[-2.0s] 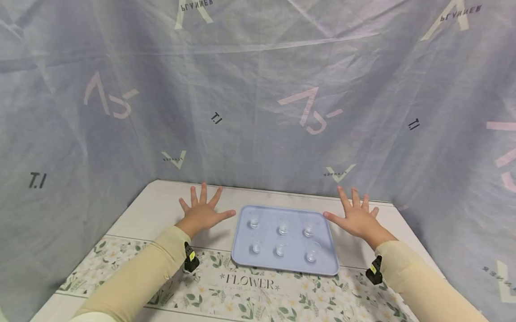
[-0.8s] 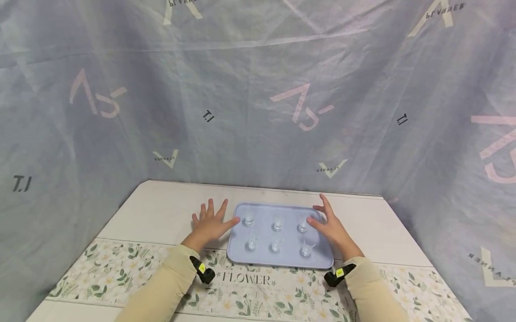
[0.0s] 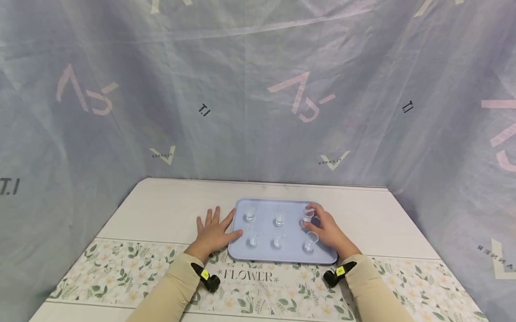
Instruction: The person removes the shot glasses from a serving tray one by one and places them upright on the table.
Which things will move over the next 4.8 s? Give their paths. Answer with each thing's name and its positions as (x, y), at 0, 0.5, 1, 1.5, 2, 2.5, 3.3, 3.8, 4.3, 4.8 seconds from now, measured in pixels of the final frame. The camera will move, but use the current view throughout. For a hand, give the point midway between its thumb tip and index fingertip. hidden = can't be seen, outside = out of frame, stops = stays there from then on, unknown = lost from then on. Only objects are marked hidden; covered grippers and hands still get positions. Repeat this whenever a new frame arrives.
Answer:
clear shot glass: (308, 216) (310, 216) (331, 210) (358, 211) (374, 211) (374, 212) (373, 214) stops
right hand: (306, 216) (308, 215) (329, 208) (357, 208) (376, 210) (376, 211) (346, 208) (328, 220) (315, 235) (312, 239)

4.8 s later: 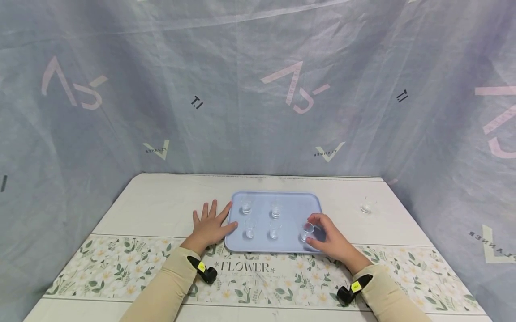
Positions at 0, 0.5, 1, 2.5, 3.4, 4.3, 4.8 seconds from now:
clear shot glass: (306, 233) (307, 232) (308, 230) (342, 201) (338, 205) stops
right hand: (308, 230) (305, 233) (307, 230) (343, 199) (335, 192) (283, 197) (276, 203)

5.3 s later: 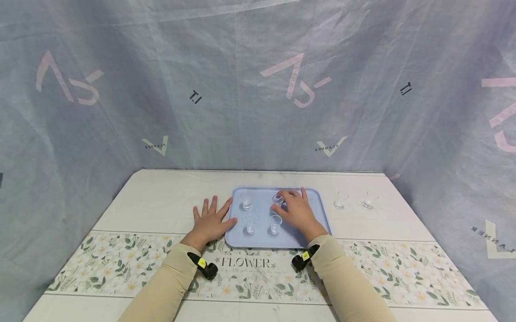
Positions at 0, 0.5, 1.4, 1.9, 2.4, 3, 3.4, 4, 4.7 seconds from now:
clear shot glass: (277, 204) (281, 203) (334, 206) (364, 209) (376, 211) stops
right hand: (276, 202) (280, 203) (331, 205) (360, 208) (376, 209) stops

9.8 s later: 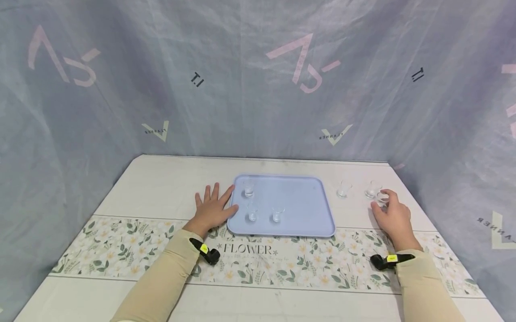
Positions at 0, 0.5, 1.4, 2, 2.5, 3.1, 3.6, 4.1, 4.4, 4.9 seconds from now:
clear shot glass: (277, 216) (277, 216) (277, 216) (277, 216) (277, 216) (277, 216) (279, 211) (296, 205) (323, 202) (350, 200)
right hand: (381, 197) (378, 198) (378, 195) (380, 184) (333, 180) (281, 201) (276, 209) (293, 203) (320, 198) (350, 195)

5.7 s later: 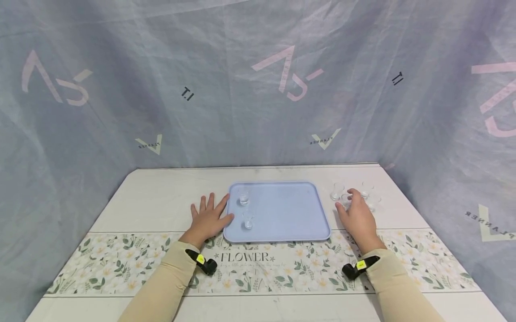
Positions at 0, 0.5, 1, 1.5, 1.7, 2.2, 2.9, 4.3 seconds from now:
clear shot glass: (244, 198) (244, 198) (244, 198) (244, 198) (244, 198) (244, 196) (249, 196) (305, 205)
right hand: (346, 197) (320, 185) (270, 193) (251, 194) (247, 194) (242, 196) (248, 196) (302, 208)

